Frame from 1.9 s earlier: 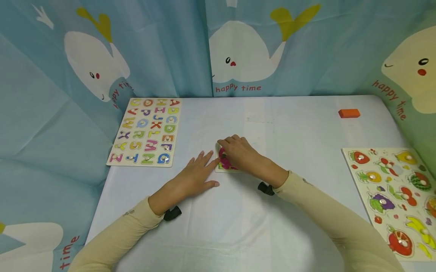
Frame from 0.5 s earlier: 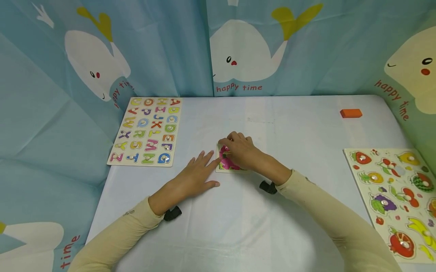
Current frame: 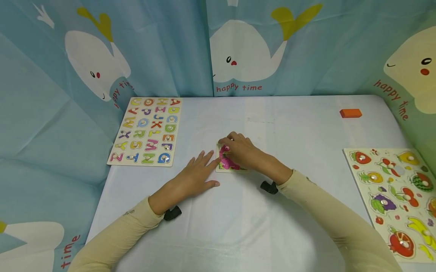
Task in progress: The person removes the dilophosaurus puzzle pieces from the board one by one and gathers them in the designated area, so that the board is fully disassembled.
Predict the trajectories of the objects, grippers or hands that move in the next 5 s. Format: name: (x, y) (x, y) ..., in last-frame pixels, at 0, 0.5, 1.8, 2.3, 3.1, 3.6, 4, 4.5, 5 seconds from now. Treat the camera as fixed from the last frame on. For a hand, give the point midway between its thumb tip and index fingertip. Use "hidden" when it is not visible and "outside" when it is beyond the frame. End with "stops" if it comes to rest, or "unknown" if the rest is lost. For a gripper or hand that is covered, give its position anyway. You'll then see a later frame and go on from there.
pink dinosaur head puzzle piece: (224, 149) (224, 148) (264, 136) (275, 139) stops
right hand: (230, 150) (230, 149) (275, 132) (286, 136) (284, 136) (264, 136) (245, 146) (240, 150) (241, 151)

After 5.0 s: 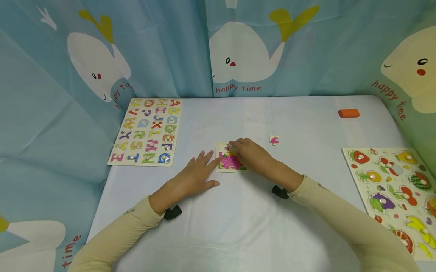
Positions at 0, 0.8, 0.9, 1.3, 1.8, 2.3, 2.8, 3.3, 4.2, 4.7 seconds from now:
cream puzzle piece with pink tab: (231, 148) (231, 148) (231, 149) (231, 148) (232, 147) (232, 146) (255, 133) (285, 136) (288, 140) (290, 140)
right hand: (241, 151) (240, 151) (240, 151) (240, 150) (239, 149) (242, 147) (267, 132) (296, 133) (298, 137) (294, 132)

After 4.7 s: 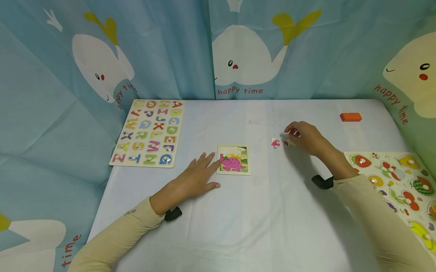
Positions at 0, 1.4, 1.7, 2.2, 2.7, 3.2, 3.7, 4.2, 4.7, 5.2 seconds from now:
green foliage corner puzzle piece: (243, 150) (242, 150) (241, 150) (242, 151) (241, 151) (240, 149) (250, 147) (291, 137) (309, 146) (308, 145)
right hand: (295, 135) (249, 153) (250, 153) (250, 154) (249, 154) (250, 150) (261, 144) (302, 133) (321, 142) (318, 142)

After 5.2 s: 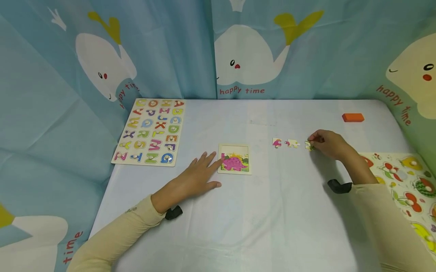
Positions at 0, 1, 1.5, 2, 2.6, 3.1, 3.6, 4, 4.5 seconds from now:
pink and green puzzle piece: (225, 159) (225, 159) (225, 159) (226, 157) (226, 157) (226, 157) (226, 157) (233, 151) (273, 143)
right hand: (320, 143) (261, 144) (238, 157) (238, 159) (238, 159) (237, 159) (237, 158) (244, 152) (284, 144)

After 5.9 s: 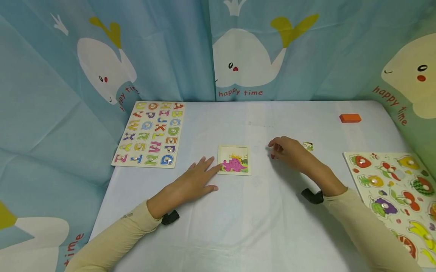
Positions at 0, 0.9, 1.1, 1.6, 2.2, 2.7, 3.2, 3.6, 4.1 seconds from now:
right hand: (279, 150) (242, 157) (242, 158) (243, 157) (242, 158) (242, 158) (242, 158) stops

